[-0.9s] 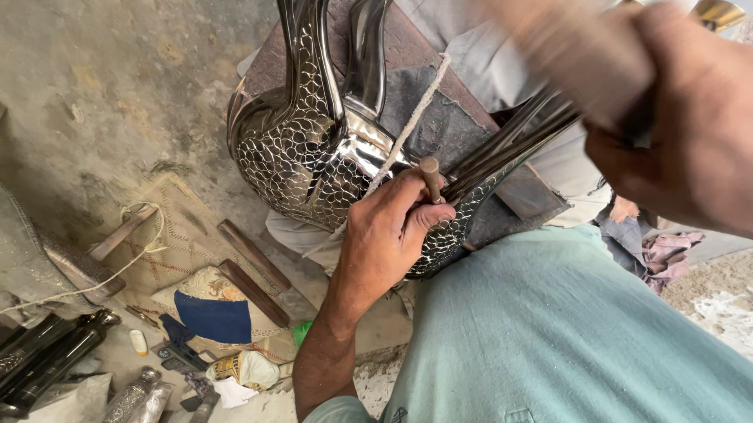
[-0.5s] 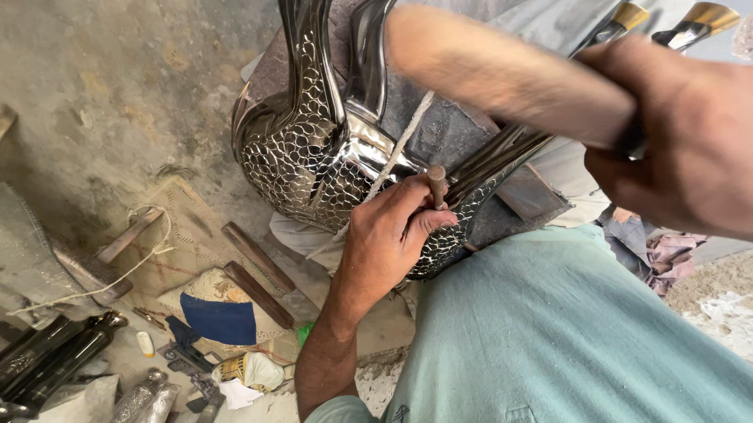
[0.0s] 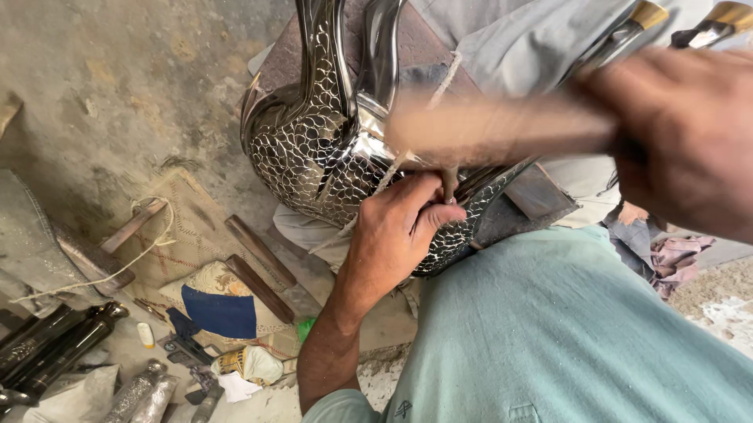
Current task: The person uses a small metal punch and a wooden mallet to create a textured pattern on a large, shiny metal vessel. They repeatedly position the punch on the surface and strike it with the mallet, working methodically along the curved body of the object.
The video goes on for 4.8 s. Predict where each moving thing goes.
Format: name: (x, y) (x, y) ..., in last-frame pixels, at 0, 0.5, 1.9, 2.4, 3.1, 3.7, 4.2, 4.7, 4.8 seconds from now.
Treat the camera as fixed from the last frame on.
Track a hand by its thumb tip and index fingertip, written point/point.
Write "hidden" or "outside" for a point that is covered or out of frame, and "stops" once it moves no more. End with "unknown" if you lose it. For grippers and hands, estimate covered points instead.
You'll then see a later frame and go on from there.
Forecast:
wooden mallet: (518, 127) (523, 125) (593, 53) (516, 55) (569, 54) (525, 114) (527, 101) (532, 103) (534, 103)
small metal punch: (449, 184) (448, 185) (430, 155) (421, 165) (424, 166) (423, 178) (421, 174) (425, 177) (426, 178)
left hand: (464, 210)/(449, 189) (463, 209)/(448, 181) (449, 195)/(426, 167) (447, 201)/(422, 180) (447, 202)/(426, 172) (445, 207)/(423, 186) stops
right hand: (618, 132)/(596, 61) (618, 128)/(586, 54) (606, 117)/(582, 28) (589, 119)/(564, 55) (610, 117)/(577, 33) (636, 114)/(592, 48) (616, 122)/(593, 47) (650, 120)/(592, 57) (646, 121)/(596, 59)

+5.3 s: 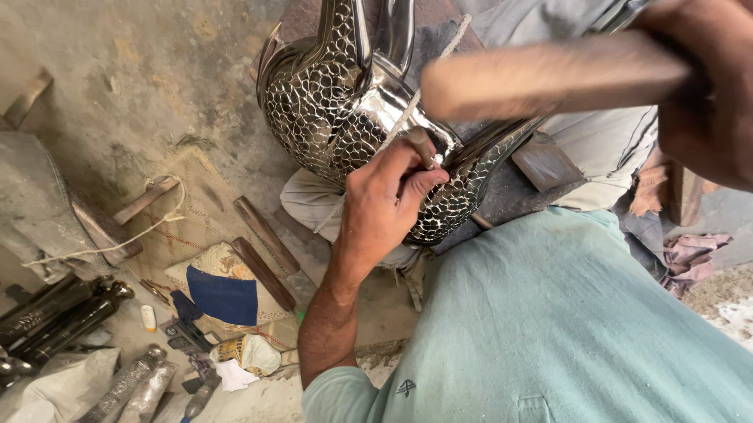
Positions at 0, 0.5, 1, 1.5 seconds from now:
wooden mallet: (559, 78) (674, 49) (598, 26) (643, 26)
right hand: (665, 87)/(623, 19) (646, 87)/(595, 24) (650, 81)/(602, 15) (632, 95)/(625, 2)

